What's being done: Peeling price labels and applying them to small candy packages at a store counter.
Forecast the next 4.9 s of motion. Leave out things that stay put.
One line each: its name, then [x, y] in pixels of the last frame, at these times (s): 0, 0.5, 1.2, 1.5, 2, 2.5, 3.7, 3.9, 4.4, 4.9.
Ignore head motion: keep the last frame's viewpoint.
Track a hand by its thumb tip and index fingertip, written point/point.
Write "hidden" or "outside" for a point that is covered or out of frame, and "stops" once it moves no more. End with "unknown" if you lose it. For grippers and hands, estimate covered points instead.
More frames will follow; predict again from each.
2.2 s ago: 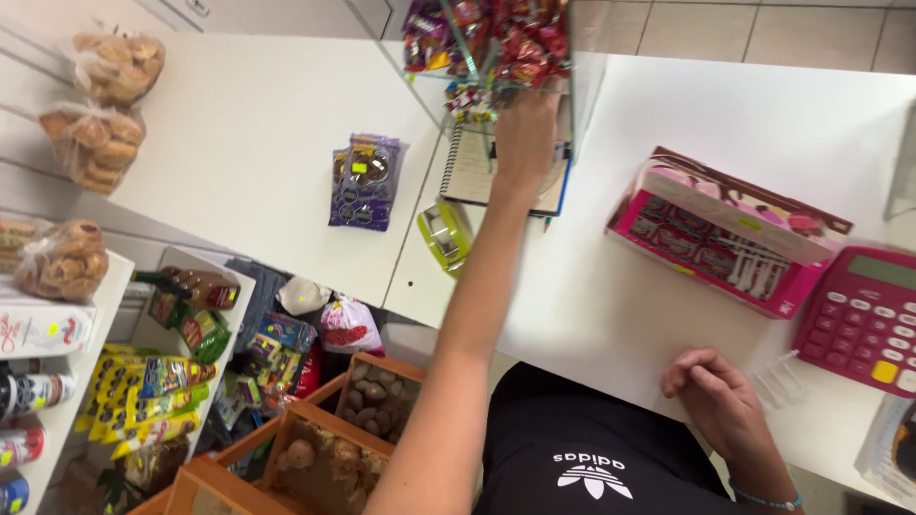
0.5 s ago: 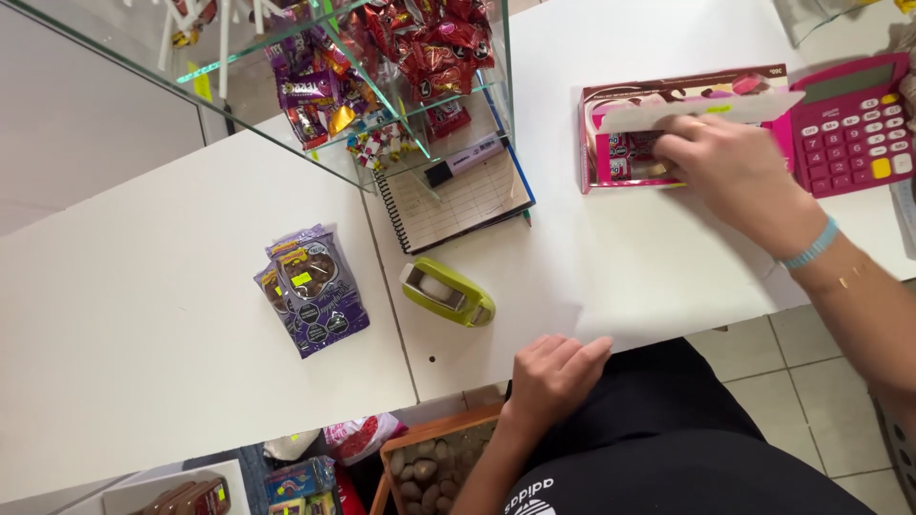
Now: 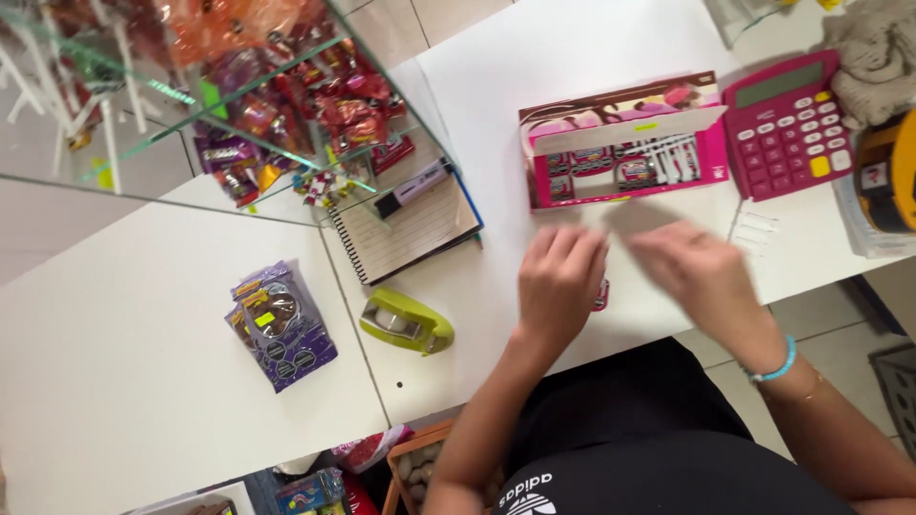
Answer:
small pink candy pack: [601, 295] [600, 295] [591, 293] [587, 294] stops
left hand: [601, 240]/[601, 237] [643, 168]/[638, 172] [581, 276]/[581, 287] [593, 297]/[578, 291] [587, 321]/[555, 279] [437, 353]/[390, 359] [562, 349]/[546, 331] [586, 327]/[580, 331] [600, 334]/[595, 336] [587, 323]/[561, 284]
right hand: [642, 249]/[630, 239] [658, 157]/[654, 152] [626, 263]/[611, 257] [594, 296]/[590, 290] [586, 296]/[583, 284] [415, 339]/[421, 341] [586, 334]/[570, 337] [606, 328]/[581, 321] [606, 330]/[590, 310] [595, 289]/[594, 286]

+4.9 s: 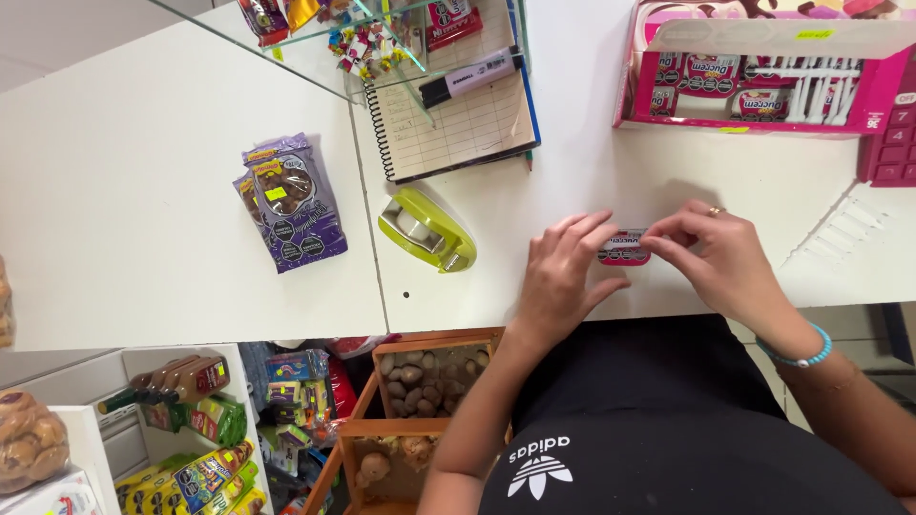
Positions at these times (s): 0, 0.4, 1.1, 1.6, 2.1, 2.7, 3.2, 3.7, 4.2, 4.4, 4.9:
small pink candy pack: [624, 248] [624, 247] [625, 246] [618, 256] [494, 116] outside hidden hidden hidden hidden hidden
small pink candy pack: [760, 104] [760, 104] [760, 104] [760, 104] [760, 104] [760, 104] [760, 104] hidden hidden hidden [785, 87]
strip of white plastic spoons: [844, 229] [844, 229] [844, 229] [844, 229] [844, 229] [844, 229] [844, 229] [844, 229] [824, 231] [809, 232] [760, 271]
pink candy display box: [759, 72] [759, 72] [759, 72] [759, 72] [759, 72] [759, 72] [759, 72] [759, 72] [708, 65] [718, 58] [734, 48]
left hand: [626, 279]/[614, 229] [619, 254]/[625, 248] [617, 253]/[614, 261] [608, 272]/[598, 267] [527, 292]/[519, 247] [516, 326]/[527, 301] [547, 319]/[556, 299] [761, 109]/[724, 84] [745, 114]/[738, 53] [748, 111]/[748, 42] [737, 86]/[761, 66]
right hand: [647, 244]/[647, 241] [630, 236]/[633, 234] [625, 238]/[653, 217] [637, 282]/[632, 255] [494, 143]/[497, 146] [468, 1]/[466, 15] [556, 242]/[538, 239] outside [799, 254]/[813, 252] [792, 263]/[803, 266] [804, 320]/[798, 309]

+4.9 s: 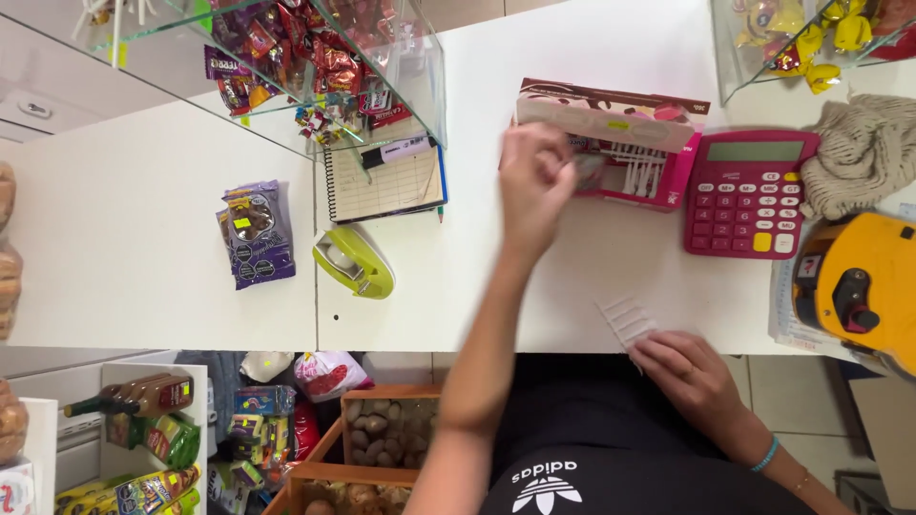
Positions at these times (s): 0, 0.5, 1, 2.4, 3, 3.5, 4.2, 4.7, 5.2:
small pink candy pack: [584, 170] [530, 247] [530, 247] [514, 253] stops
strip of white plastic spoons: [625, 322] [643, 295] [631, 317] [651, 286] stops
left hand: [562, 168]/[566, 155] [639, 312]/[628, 295] [622, 294]/[617, 307] [517, 265]/[507, 247] [375, 300]/[330, 302] [367, 294]/[344, 284] [369, 317]/[365, 295] [450, 302]/[453, 305] [483, 307]/[484, 277]
right hand: [641, 361]/[633, 349] [645, 294]/[649, 290] [635, 279]/[642, 281] [528, 247]/[532, 241] [372, 276]/[372, 270] [363, 294]/[370, 301] [421, 298]/[409, 321] [506, 294]/[508, 247] [507, 284]/[507, 281]

